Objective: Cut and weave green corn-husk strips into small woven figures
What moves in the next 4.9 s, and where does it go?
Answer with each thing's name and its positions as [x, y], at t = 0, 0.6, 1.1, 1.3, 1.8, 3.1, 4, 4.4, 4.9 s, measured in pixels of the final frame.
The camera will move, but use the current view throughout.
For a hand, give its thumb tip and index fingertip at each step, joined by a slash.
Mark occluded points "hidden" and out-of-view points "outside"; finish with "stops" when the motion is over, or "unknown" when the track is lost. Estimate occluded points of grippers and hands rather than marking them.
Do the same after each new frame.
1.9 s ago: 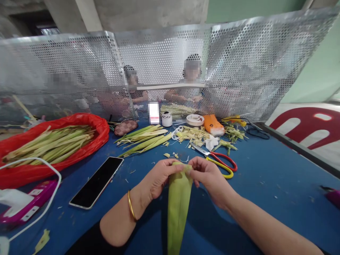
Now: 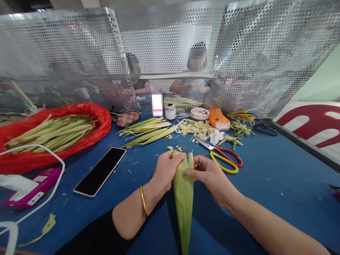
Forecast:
wide green corn husk: [184, 195] [185, 193] [184, 191] [183, 189] [180, 187] [173, 180] [192, 193] [189, 197] [186, 202]
thin corn-husk strip: hidden hidden hidden hidden hidden [212, 165] [199, 150] stops
left hand: [187, 154]/[182, 159] [183, 151]/[178, 157] [180, 150]/[175, 155] [177, 148]/[173, 153] [174, 147]/[170, 151] [170, 145]/[166, 149] [193, 155]/[187, 159] [192, 160]/[190, 163] [193, 163]/[190, 165]
right hand: [185, 172]/[190, 167] [185, 174]/[189, 173] [183, 176]/[190, 174] [182, 180]/[188, 175] [181, 187]/[189, 183] [210, 182]/[211, 177] [190, 163]/[194, 157] [190, 160]/[194, 163] [189, 164]/[195, 166]

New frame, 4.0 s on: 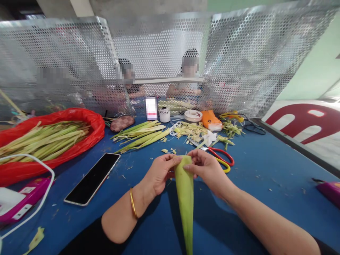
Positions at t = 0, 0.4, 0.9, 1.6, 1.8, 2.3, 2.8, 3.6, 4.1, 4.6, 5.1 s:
wide green corn husk: [185, 195] [182, 199] [180, 204] [179, 203] [180, 201] [180, 199] [180, 197] [175, 198] [171, 191] [171, 196] [184, 199]
tapered green corn-husk strip: hidden hidden hidden hidden hidden hidden hidden hidden [227, 170] [192, 151] [192, 151]
left hand: [185, 157]/[180, 161] [185, 163]/[184, 166] [186, 165]/[183, 168] [183, 160]/[182, 164] [183, 158]/[181, 163] [179, 156]/[178, 161] [175, 153]/[174, 159] [171, 149]/[168, 156] [170, 147]/[166, 155] [176, 149]/[173, 157] [184, 155]/[187, 166]
right hand: [183, 166]/[187, 160] [183, 162]/[187, 165] [182, 167]/[188, 168] [181, 172]/[185, 166] [180, 173]/[184, 168] [178, 179]/[180, 174] [177, 182]/[181, 177] [174, 196]/[176, 190] [241, 202]/[228, 197] [193, 158]/[196, 154] [182, 169]/[187, 163]

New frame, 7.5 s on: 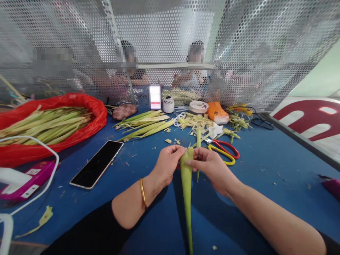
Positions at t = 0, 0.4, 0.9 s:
right hand: [186, 160]/[189, 159] [184, 163]/[189, 160] [182, 167]/[187, 165]

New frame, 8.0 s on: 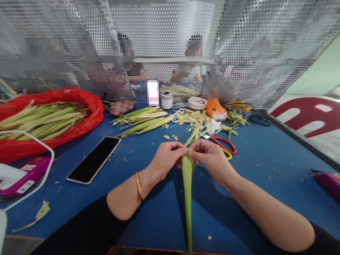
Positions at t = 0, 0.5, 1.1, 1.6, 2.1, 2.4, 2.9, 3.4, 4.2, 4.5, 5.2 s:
wide green corn husk: [188, 188] [188, 189] [191, 190] [185, 191] [182, 189] [184, 189] [185, 185] [186, 183] [184, 179] [186, 177] [183, 179]
left hand: [189, 149]/[188, 153] [189, 149]/[188, 154] [187, 148]/[186, 153] [184, 145]/[184, 151] [181, 144]/[181, 149] [180, 144]/[181, 149] [177, 143]/[178, 149] [175, 141]/[176, 147] [170, 139]/[172, 144] [171, 138]/[172, 144] [167, 136]/[168, 141]
right hand: [186, 153]/[191, 152] [186, 154]/[191, 153] [185, 154]/[190, 155] [183, 157]/[190, 157] [180, 161]/[187, 159] [181, 162]/[186, 157] [180, 164]/[185, 161] [179, 170]/[184, 166] [176, 172]/[184, 170] [178, 171]/[185, 170] [176, 174]/[185, 171]

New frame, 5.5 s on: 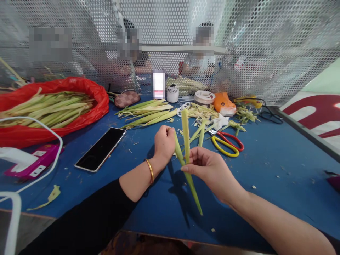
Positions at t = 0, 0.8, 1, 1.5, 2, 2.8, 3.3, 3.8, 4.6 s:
wide green corn husk: [187, 174] [181, 164] [179, 160] [177, 158] [178, 154] [174, 156] [148, 124] [157, 122] [155, 125]
pale green corn-husk strip: hidden hidden hidden hidden hidden [212, 139] [221, 118] [207, 127] [163, 163]
left hand: [172, 129]/[173, 133] [168, 127]/[169, 131] [167, 126]/[168, 130] [165, 125]/[167, 129] [163, 124]/[165, 128] [160, 123]/[161, 127] [136, 116]/[137, 116] [137, 117]/[135, 118] [176, 128]/[180, 134]
right hand: [181, 168]/[188, 163] [180, 172]/[187, 166] [180, 175]/[186, 168] [180, 176]/[186, 166] [186, 166]/[190, 161] [232, 156]/[231, 152] [220, 126]/[222, 124] [211, 132]/[210, 132] [207, 146]/[198, 149]

